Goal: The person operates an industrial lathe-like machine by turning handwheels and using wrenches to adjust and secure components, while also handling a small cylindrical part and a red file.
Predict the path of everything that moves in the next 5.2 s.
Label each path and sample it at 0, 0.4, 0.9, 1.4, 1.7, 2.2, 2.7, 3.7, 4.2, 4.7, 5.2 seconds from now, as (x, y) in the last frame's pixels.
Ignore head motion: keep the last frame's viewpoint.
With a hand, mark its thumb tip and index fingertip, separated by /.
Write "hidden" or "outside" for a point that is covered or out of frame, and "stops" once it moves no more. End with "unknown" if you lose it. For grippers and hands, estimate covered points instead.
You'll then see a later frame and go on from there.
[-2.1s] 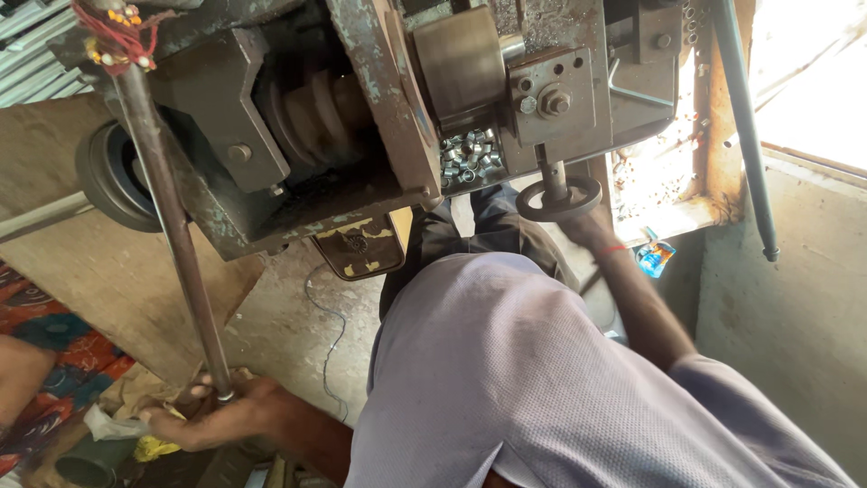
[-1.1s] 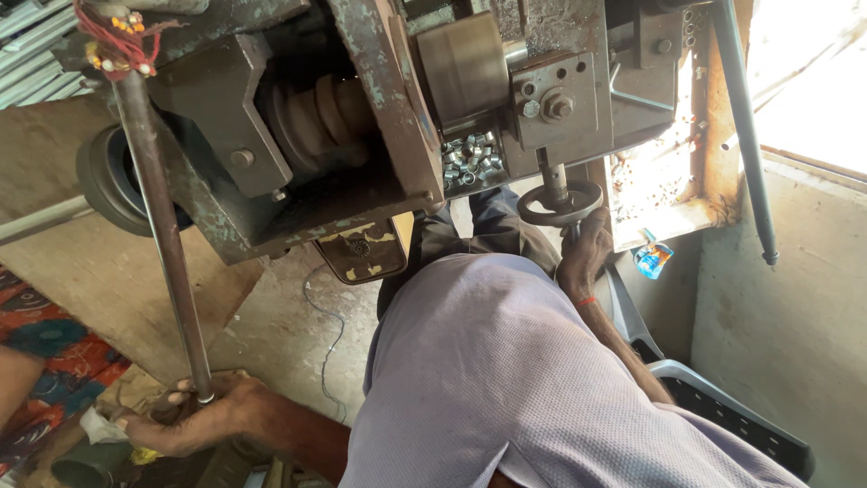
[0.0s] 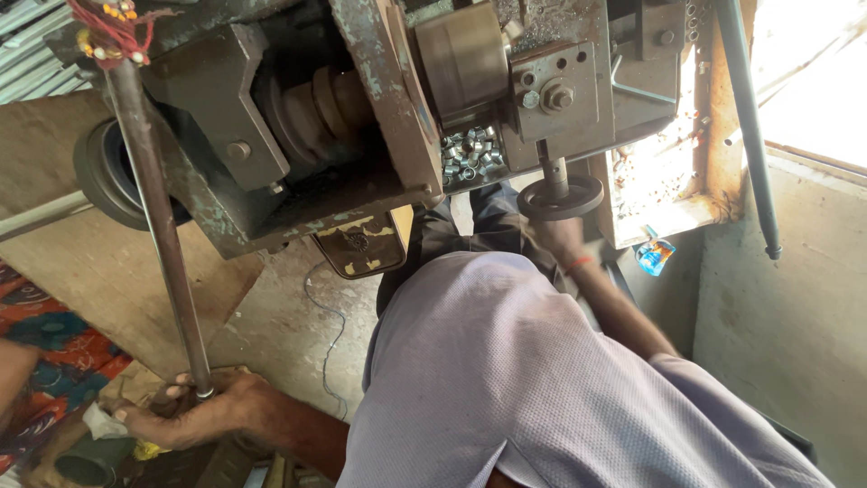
long steel lever with knob: (163, 228) (167, 227) (170, 229) (179, 232) (180, 232) (179, 231) (171, 229) stops
left hand: (125, 420)/(111, 397) (155, 406)/(131, 401) (132, 426)/(120, 399) (133, 426)/(137, 396) (146, 425)/(129, 403) (129, 422)/(158, 403) (129, 425)/(143, 405) (131, 428)/(119, 399) (155, 413)/(135, 403) (134, 425)/(133, 397) (134, 424)/(139, 394)
right hand: (530, 207)/(534, 204) (533, 216)/(539, 211) (556, 219)/(550, 214) (583, 204)/(563, 230) (617, 202)/(574, 222) (629, 198)/(589, 226) (525, 209)/(526, 209) (553, 218)/(555, 201) (587, 207)/(560, 231) (622, 201)/(579, 229) (582, 205)/(563, 227)

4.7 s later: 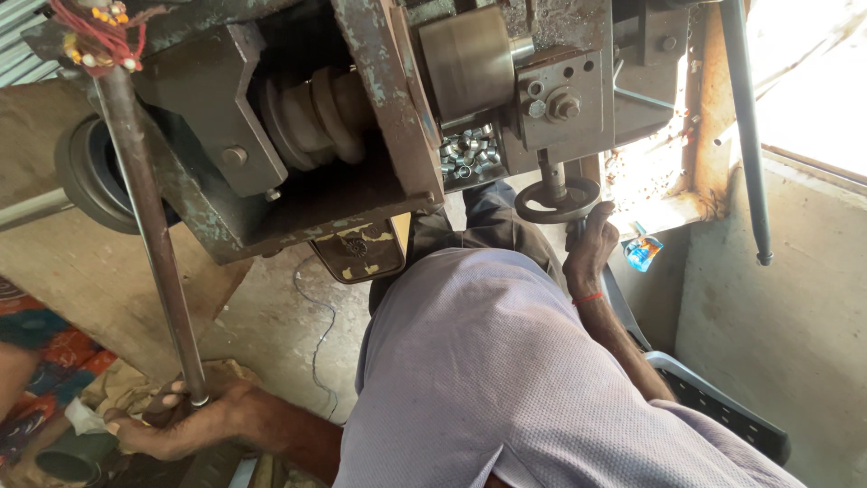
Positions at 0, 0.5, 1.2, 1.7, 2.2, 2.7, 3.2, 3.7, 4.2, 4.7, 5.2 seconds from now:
long steel lever with knob: (153, 233) (153, 232) (157, 232) (152, 232) (150, 231) (153, 234) (148, 232) (141, 230) (165, 229) (201, 219) (217, 220)
left hand: (121, 432)/(119, 401) (122, 430)/(126, 399) (137, 427)/(136, 401) (121, 431)/(110, 405) (123, 431)/(106, 403) (123, 428)/(110, 400) (118, 428)/(138, 406) (117, 424)/(119, 396) (166, 413)/(190, 392) (232, 394)/(226, 374) (251, 385)/(231, 368)
right hand: (616, 204)/(572, 231) (576, 208)/(557, 228) (543, 207)/(543, 196) (566, 206)/(559, 192) (595, 201)/(561, 231) (616, 204)/(573, 232) (558, 208)/(549, 219) (537, 227)/(534, 224) (523, 220)/(521, 212) (630, 55)/(633, 40) outside

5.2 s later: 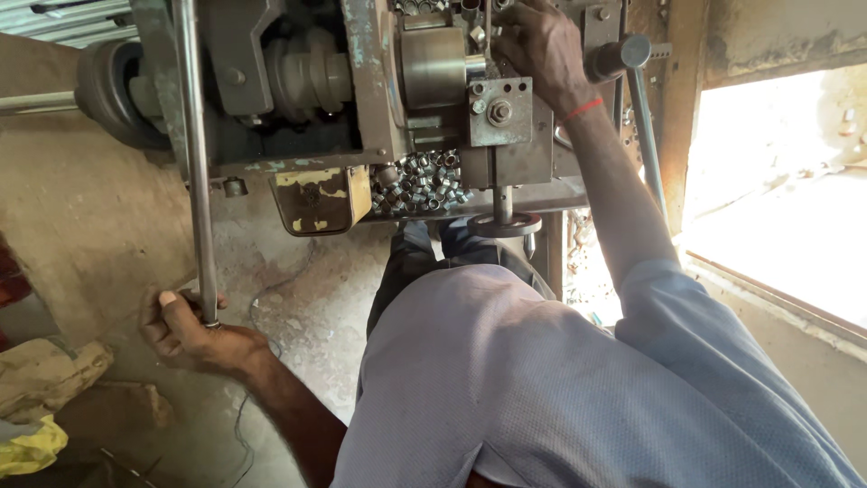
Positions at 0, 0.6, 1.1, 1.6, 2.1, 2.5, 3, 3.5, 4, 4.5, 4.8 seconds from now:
long steel lever with knob: (196, 149) (186, 142) (192, 150) (195, 151) (235, 177) stops
small cylindrical metal sleeve: hidden (590, 157) (546, 185) (491, 193) (478, 198) (473, 228) (468, 260) (455, 260) (441, 260) (426, 261) (394, 275)
left hand: (169, 299)/(156, 286) (158, 298)/(154, 283) (171, 295)/(162, 284) (185, 290)/(172, 281) (351, 265)/(335, 257) (483, 251)/(487, 216) (481, 277)/(481, 229) (675, 391)/(720, 376) (649, 392)/(672, 377) (433, 281)/(430, 252) (401, 289)/(395, 260)
right hand: (494, 28)/(499, 8) (625, 159)/(595, 168) (582, 196)/(551, 196) (499, 217)/(497, 204) (484, 219)/(482, 208) (483, 232)/(482, 223) (528, 249)/(524, 254) (539, 223)/(537, 224) (533, 235)/(533, 235) (539, 200)/(546, 200) (523, 177)/(520, 163)

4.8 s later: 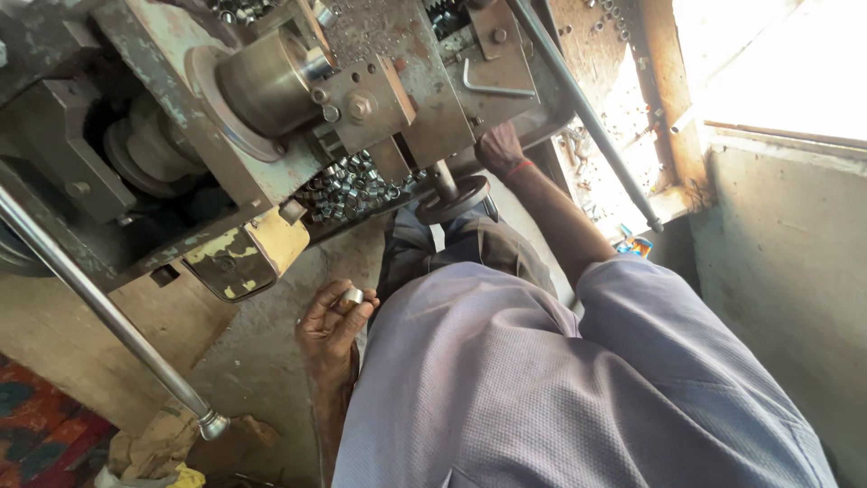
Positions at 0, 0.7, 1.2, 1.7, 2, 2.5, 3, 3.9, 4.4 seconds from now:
small cylindrical metal sleeve: (352, 297) (357, 256) (363, 234) (333, 250) (341, 242) (372, 276) hidden hidden hidden
red-handled file: hidden (520, 158) (438, 212) (400, 217) (406, 214) (427, 242) (520, 190) hidden hidden
left hand: (366, 307)/(348, 281) (353, 271)/(347, 228) (363, 254)/(347, 214) (340, 264)/(319, 242) (341, 250)/(326, 228) (390, 285)/(372, 248) (400, 273)/(397, 253) (342, 261)/(326, 252) (166, 442)/(188, 413)
right hand: (471, 127)/(463, 112) (508, 159)/(524, 140) (477, 224)/(482, 193) (424, 235)/(427, 207) (425, 237)/(425, 206) (438, 262)/(429, 223) (508, 214)/(517, 191) (515, 109)/(522, 102) (506, 81)/(505, 102)

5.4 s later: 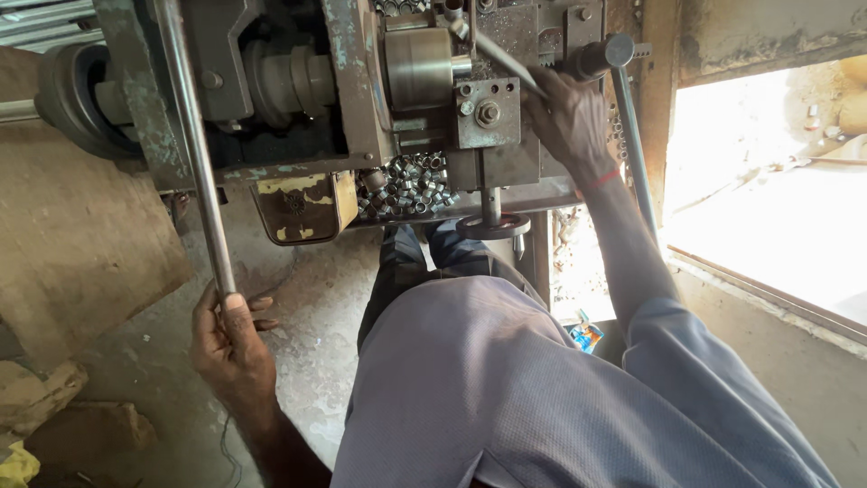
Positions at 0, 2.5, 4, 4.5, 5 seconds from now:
long steel lever with knob: (195, 142) (188, 135) (197, 161) (211, 216) (197, 233)
long steel wrench: (504, 58) (485, 39) hidden (536, 163) (536, 163)
left hand: (234, 297)/(227, 279) (226, 294)/(236, 284) (224, 290)/(208, 282) (240, 278)/(206, 254) (239, 298)/(229, 264)
right hand: (531, 86)/(531, 68) (510, 54)/(548, 25) (560, 215)/(561, 211) (634, 217)/(640, 240) (641, 220)/(646, 212)

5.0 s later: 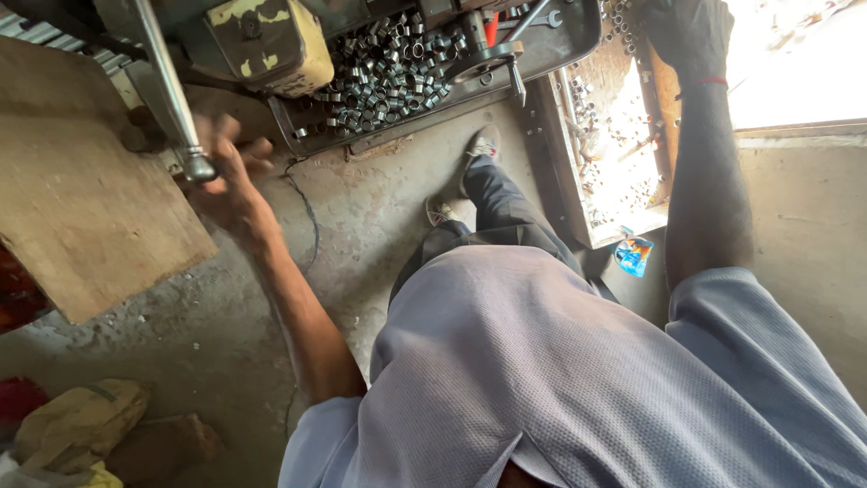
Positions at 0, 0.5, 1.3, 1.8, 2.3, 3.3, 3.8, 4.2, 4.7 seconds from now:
long steel lever with knob: (160, 61) (160, 61) (160, 61) (160, 61) (160, 61) (160, 61) outside (99, 45) (80, 48)
left hand: (218, 147)/(205, 123) (488, 162)/(488, 125) unknown
right hand: outside (626, 34)/(630, 19) outside outside outside (569, 105)/(564, 99) (451, 95)/(451, 85) (450, 91)/(455, 88) (429, 98)/(443, 115)

